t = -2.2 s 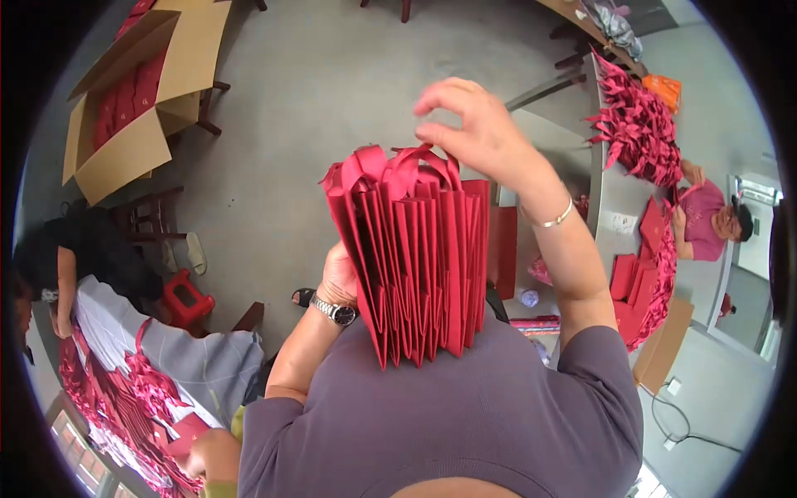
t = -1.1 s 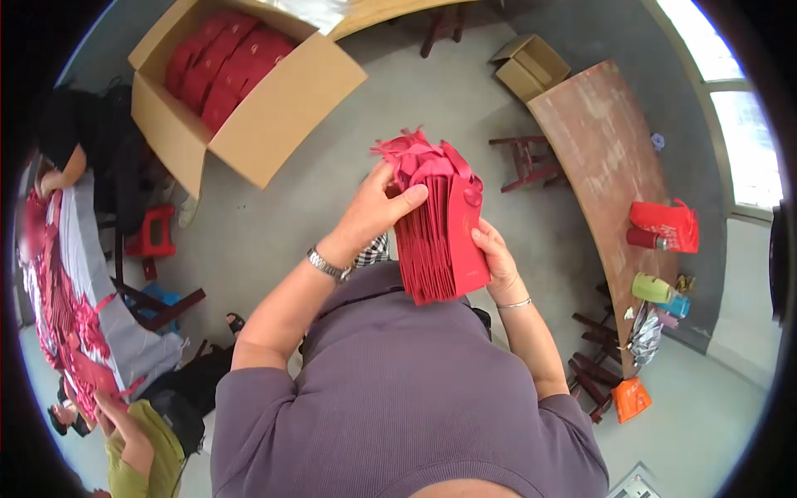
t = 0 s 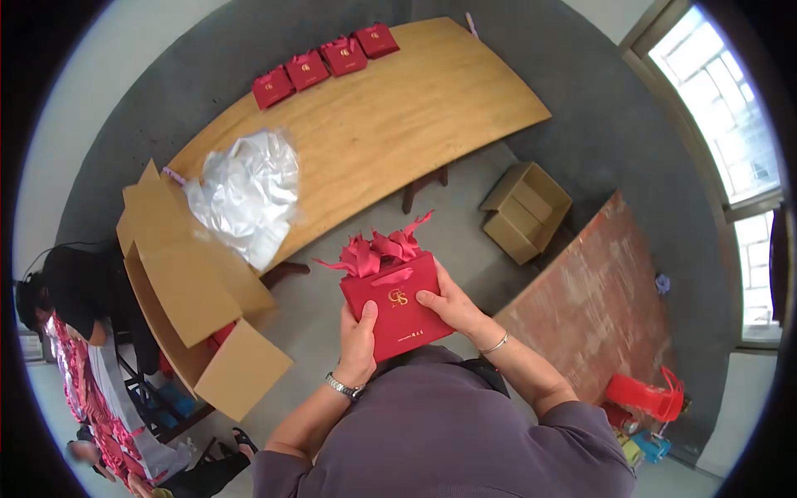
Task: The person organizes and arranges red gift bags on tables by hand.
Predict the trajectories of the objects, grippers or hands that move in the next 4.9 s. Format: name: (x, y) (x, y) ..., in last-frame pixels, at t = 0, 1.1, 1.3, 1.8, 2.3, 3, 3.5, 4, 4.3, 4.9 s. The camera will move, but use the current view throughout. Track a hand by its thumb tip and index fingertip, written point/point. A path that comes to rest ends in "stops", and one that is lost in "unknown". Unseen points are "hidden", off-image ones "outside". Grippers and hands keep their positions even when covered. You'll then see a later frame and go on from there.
stack of red gift bags: (395, 299) (430, 23) (409, 29) stops
left hand: (372, 300)/(368, 287) (392, 110)/(361, 111) (402, 108)/(367, 106) (403, 113)/(366, 111) (403, 109)/(366, 109) (372, 275)/(362, 281) (449, 438)/(454, 439) (490, 490)/(494, 483) (548, 482)/(548, 475) outside
right hand: (417, 294)/(428, 254) (439, 21)/(439, 26) (417, 24)/(418, 28) (411, 27)/(411, 33) (436, 29)/(437, 33) (384, 166)/(382, 169) (321, 422)/(320, 423) outside outside outside

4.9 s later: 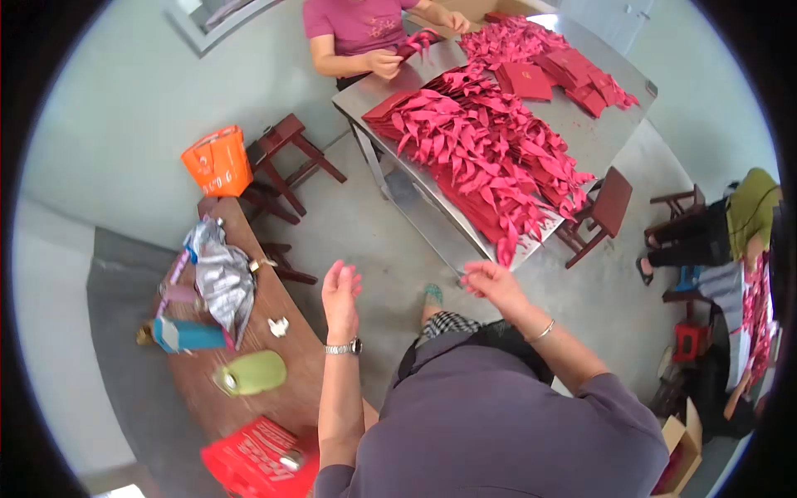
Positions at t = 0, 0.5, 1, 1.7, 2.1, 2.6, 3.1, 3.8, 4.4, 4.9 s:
stack of red gift bags: (417, 128) (417, 128) (417, 121) (414, 112) (417, 115) (392, 113) (386, 128) (367, 97) (370, 105) (376, 105)
left hand: (346, 268)/(343, 261) (355, 140)/(346, 115) (368, 125)/(381, 84) (380, 132)/(393, 98) (382, 133)/(395, 117) (367, 87)/(401, 68) (372, 93)/(391, 96) (357, 92)/(376, 98) (360, 93)/(379, 102) (367, 90)/(386, 98)
right hand: (470, 277)/(465, 269) (439, 155)/(443, 149) (428, 132)/(445, 122) (399, 94)/(426, 104) (375, 85)/(427, 90) (374, 99)/(409, 83) (383, 69)/(419, 70) (309, 89)/(354, 67) (332, 100)/(335, 74) (344, 98)/(335, 81)

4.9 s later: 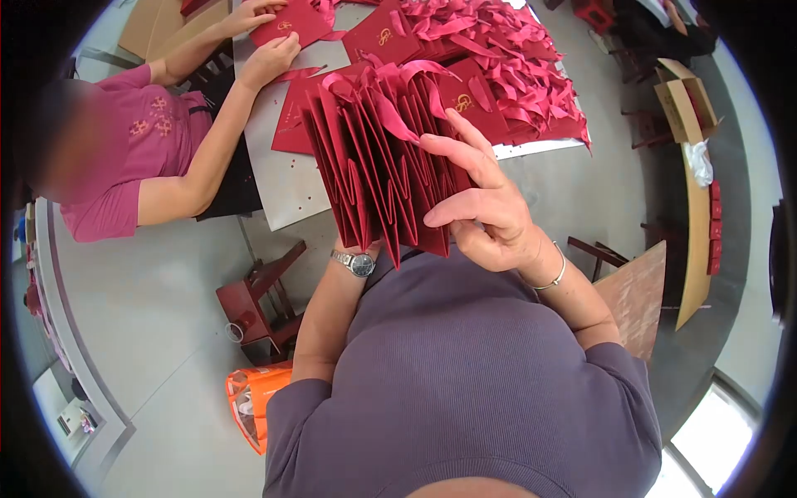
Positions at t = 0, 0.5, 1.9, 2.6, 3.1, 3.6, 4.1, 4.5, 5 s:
stack of red gift bags: (384, 162) (380, 155) (349, 177) (358, 175) (363, 170) (359, 170) (370, 166) (372, 167) (364, 165)
left hand: (348, 165)/(367, 143) (354, 168)/(370, 147) (323, 187)/(346, 160) (330, 185)/(351, 159) (337, 181)/(343, 152) (331, 181)/(346, 156) (337, 179)/(353, 155) (330, 178)/(352, 153) (321, 188)/(341, 163)
right hand: (468, 215)/(435, 219) (405, 239)/(428, 199) (432, 292)/(421, 191) (434, 243)/(425, 228) (446, 227)/(406, 232) (431, 231)/(412, 224) (400, 258)/(425, 212) (418, 238)/(429, 214) (428, 238)/(399, 212)

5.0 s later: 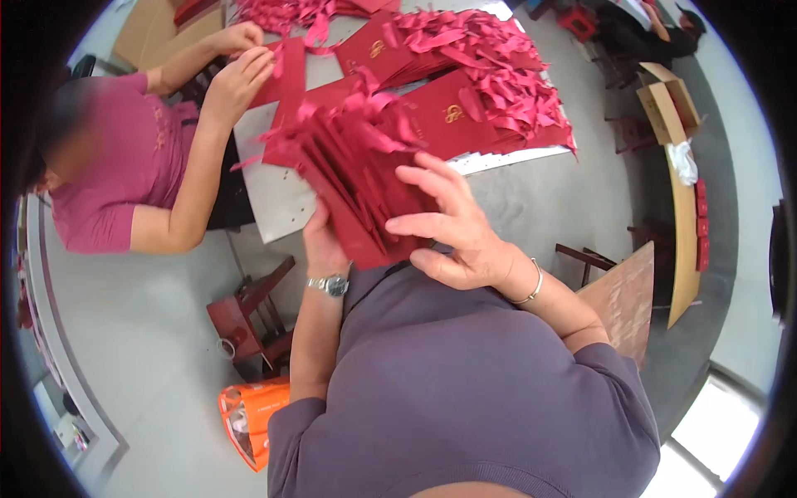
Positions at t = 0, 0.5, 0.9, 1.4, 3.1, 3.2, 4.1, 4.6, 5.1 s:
stack of red gift bags: (361, 174) (327, 239) (288, 260) (266, 248) (322, 151) (321, 149) (324, 138) (399, 220) (534, 264)
small bunch of red gift bags: (286, 126) (286, 126) (304, 122) (306, 118) hidden hidden hidden hidden hidden
left hand: (317, 198)/(336, 174) (279, 250)/(300, 219) (264, 278)/(275, 246) (248, 264)/(240, 245) (307, 193)/(307, 171) (314, 191)/(312, 169) (311, 158)/(293, 139) (367, 211)/(392, 197) (528, 222)/(543, 221)
right hand: (427, 243)/(400, 217) (454, 156)/(455, 163) (331, 124)/(380, 112) (406, 105)/(402, 90) (393, 155)/(369, 97) (403, 149)/(377, 92) (337, 71)/(325, 53) (469, 238)/(442, 129) (640, 191)/(641, 179)

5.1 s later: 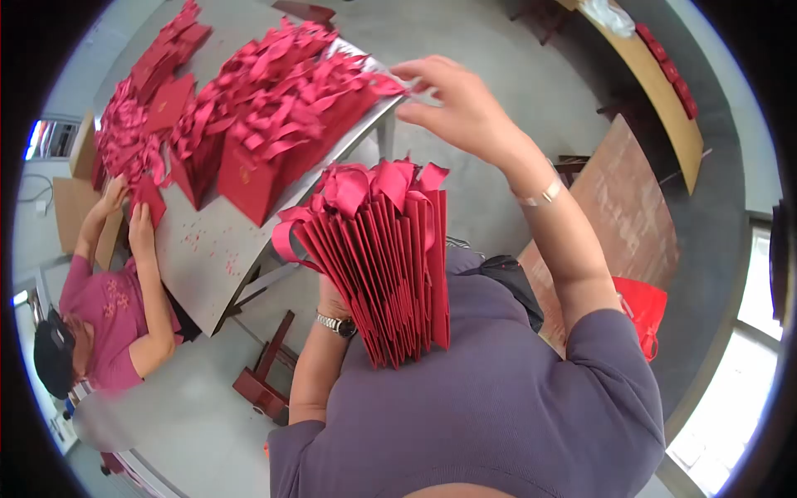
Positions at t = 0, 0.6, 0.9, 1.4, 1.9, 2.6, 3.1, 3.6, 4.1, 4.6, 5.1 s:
stack of red gift bags: (380, 261) (551, 183) (578, 133) (603, 52) (611, 44) (647, 48) (658, 58) (658, 39) (663, 43) (673, 68) (681, 67)
left hand: (343, 226)/(368, 210) (497, 162)/(514, 161) (548, 119)/(560, 126) (578, 46)/(587, 58) (585, 32)/(583, 38) (649, 43)/(639, 37) (660, 35)/(653, 35) (661, 29)/(660, 25) (663, 34)/(665, 32) (664, 41)/(659, 40) (678, 59)/(674, 61)
right hand: (405, 106)/(401, 88) (623, 185)/(628, 163) (637, 149)/(633, 121) (641, 55)/(635, 51) (645, 43)/(643, 42) (661, 56)/(648, 58) (664, 68)/(651, 64) (659, 56)/(650, 53) (665, 55)/(657, 55) (680, 75)/(674, 74) (688, 71)/(685, 78)

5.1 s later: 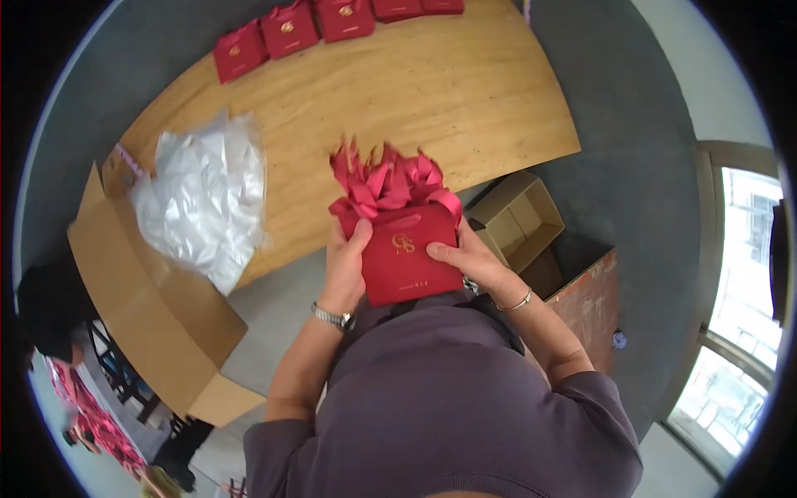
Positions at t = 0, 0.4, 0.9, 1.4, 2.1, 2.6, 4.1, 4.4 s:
stack of red gift bags: (401, 237) (463, 162) (535, 40) outside outside outside hidden hidden
left hand: (365, 219)/(364, 200) (437, 139)/(431, 132) (431, 79)/(400, 65) (435, 80)/(395, 58) unknown
right hand: (431, 243)/(433, 205) (487, 155)/(480, 141) (548, 43)/(544, 41) outside outside/(503, 4) (478, 150)/(473, 152) (338, 481)/(340, 477) outside

